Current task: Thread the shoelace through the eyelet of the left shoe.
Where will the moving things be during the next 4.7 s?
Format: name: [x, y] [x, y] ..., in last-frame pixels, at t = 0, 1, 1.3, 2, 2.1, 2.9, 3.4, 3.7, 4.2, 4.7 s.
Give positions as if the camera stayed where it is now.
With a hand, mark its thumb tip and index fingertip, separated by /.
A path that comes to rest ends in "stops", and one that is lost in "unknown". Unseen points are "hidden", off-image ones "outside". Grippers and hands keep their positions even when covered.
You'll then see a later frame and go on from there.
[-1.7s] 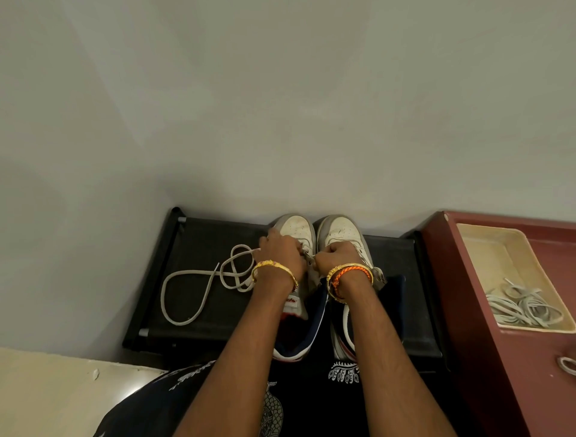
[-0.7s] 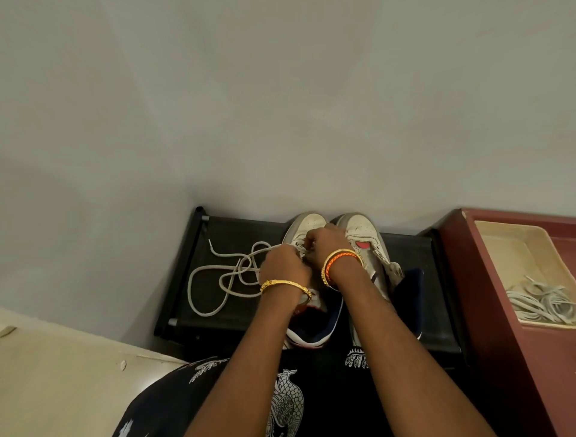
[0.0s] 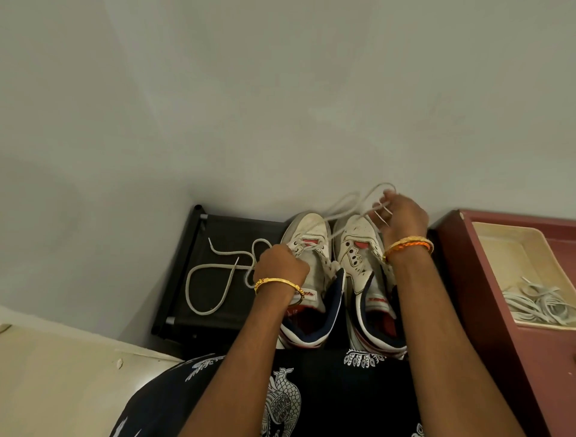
white shoelace: [335, 230] [305, 242] [293, 243] [305, 240] [317, 240] [294, 240] [319, 241] [294, 239] [292, 241] [335, 244]
left hand: [297, 260]/[292, 252] [279, 250]/[277, 251] [280, 251]/[279, 250] [274, 253]/[273, 250] [274, 254]/[272, 250] [279, 253]/[277, 249] [284, 256]/[278, 250] [284, 254]/[282, 252] [281, 254]/[280, 253] [277, 253]/[275, 251]
right hand: [378, 205]/[377, 204] [327, 238]/[333, 235] [312, 246]/[307, 240] [324, 230]/[326, 233] [348, 223]/[347, 228] [304, 245]/[303, 246] [358, 227]/[365, 223] [301, 248]/[303, 239] [291, 249]/[301, 251] [402, 228]/[410, 238]

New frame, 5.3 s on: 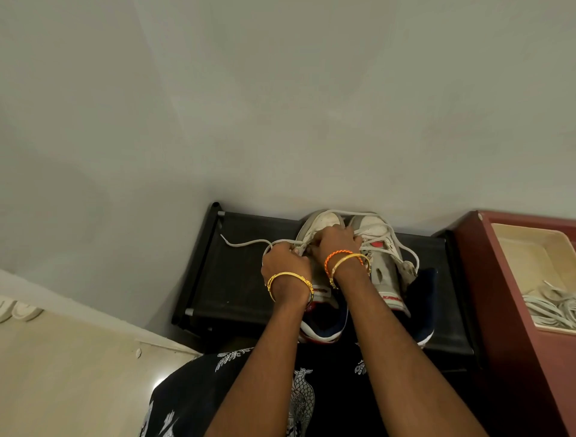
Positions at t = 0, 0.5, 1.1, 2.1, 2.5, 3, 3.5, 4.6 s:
white shoelace: [364, 236] [352, 233] [370, 245] [331, 242] [333, 237] [283, 217] [338, 236] [326, 236]
left hand: [295, 247]/[293, 247] [293, 251]/[288, 246] [295, 249]/[292, 247] [315, 242]/[315, 227] [311, 235]/[313, 223] [208, 156]/[227, 162] [274, 229]/[237, 211] [310, 241]/[288, 225]
right hand: [311, 243]/[316, 240] [408, 198]/[408, 201] [309, 242]/[313, 239] [327, 250]/[345, 234] [340, 253]/[349, 243] [341, 246]/[338, 235] [394, 201]/[396, 194] [317, 247]/[318, 238]

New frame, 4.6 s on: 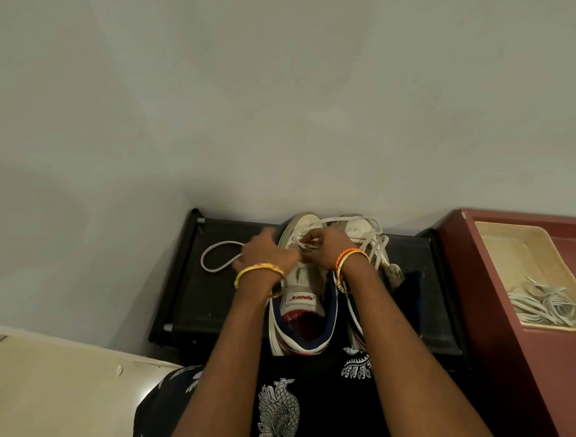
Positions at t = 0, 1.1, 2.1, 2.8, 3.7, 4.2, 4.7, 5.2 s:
white shoelace: [311, 241] [371, 247] [369, 247] [369, 249] [372, 246] [318, 242] [371, 247] [329, 240]
left hand: [293, 247]/[270, 232] [301, 252]/[289, 257] [293, 250]/[288, 252] [287, 273]/[266, 245] [283, 273]/[255, 277] [285, 291]/[262, 281] [286, 263]/[277, 258] [288, 272]/[274, 259]
right hand: [302, 253]/[302, 243] [302, 242]/[303, 239] [293, 229]/[297, 236] [296, 238]/[290, 236] [297, 235]/[296, 227] [371, 205]/[363, 200] [304, 232]/[295, 228] [380, 209]/[371, 202]

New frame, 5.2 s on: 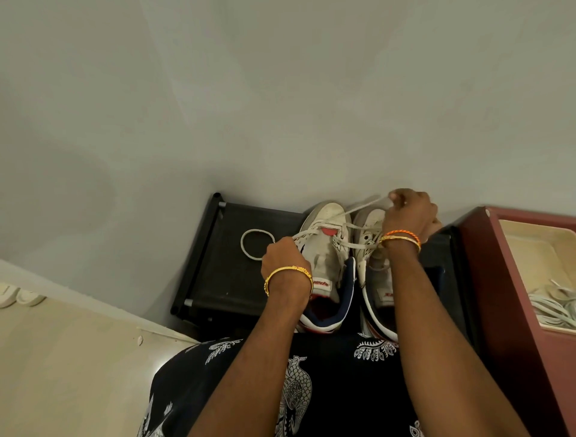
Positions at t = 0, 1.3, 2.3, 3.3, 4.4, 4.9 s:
white shoelace: [347, 230] [390, 237] [351, 221] [401, 236] [381, 234] [364, 213]
left hand: [304, 258]/[291, 245] [304, 246]/[302, 235] [307, 250]/[300, 239] [303, 248]/[299, 238] [302, 241]/[300, 239] [305, 244]/[300, 233]
right hand: [401, 202]/[392, 194] [326, 225]/[320, 213] [356, 218]/[350, 205] [341, 212]/[337, 185] [306, 221]/[307, 221] [368, 170]/[373, 163]

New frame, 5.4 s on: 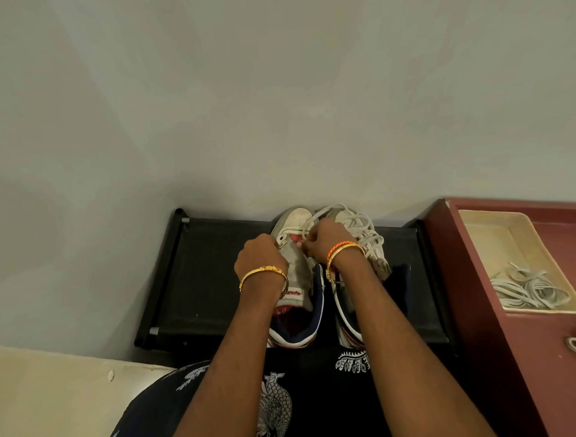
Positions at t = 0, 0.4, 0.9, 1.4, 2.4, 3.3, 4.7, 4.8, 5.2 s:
white shoelace: [358, 228] [338, 230] [352, 218] [345, 227] [338, 212] [355, 224] [326, 233] [362, 230] [366, 234]
left hand: [279, 252]/[274, 242] [285, 251]/[278, 239] [285, 247]/[280, 237] [322, 238]/[314, 248] [309, 241]/[305, 242] stops
right hand: [295, 242]/[308, 250] [339, 178]/[349, 150] [310, 238]/[314, 238] [349, 188]/[352, 190] [329, 230]/[325, 228] [321, 239]/[317, 238] [329, 241]/[334, 230] [317, 242]/[319, 232] [320, 236]/[321, 232]

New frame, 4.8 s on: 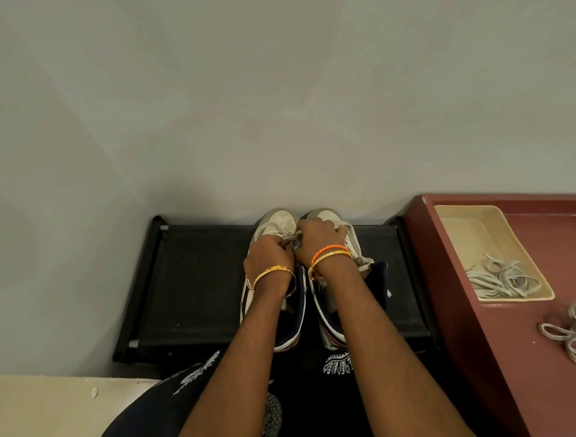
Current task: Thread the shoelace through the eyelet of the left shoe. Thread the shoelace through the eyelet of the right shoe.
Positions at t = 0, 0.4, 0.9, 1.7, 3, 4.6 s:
white shoelace: [342, 230] [346, 234] [393, 210] [298, 240] [458, 228] outside
white sneaker with navy lining: [275, 281] [274, 282] [274, 281] [285, 282] [278, 294] [278, 294]
left hand: [288, 239]/[286, 241] [287, 239]/[286, 243] [283, 242]/[285, 244] [284, 230]/[284, 230] [455, 189]/[482, 212] [377, 273]/[366, 282]
right hand: [297, 244]/[300, 233] [301, 237]/[302, 233] [364, 170]/[367, 189] [310, 241]/[307, 230] [443, 266]/[453, 231] outside

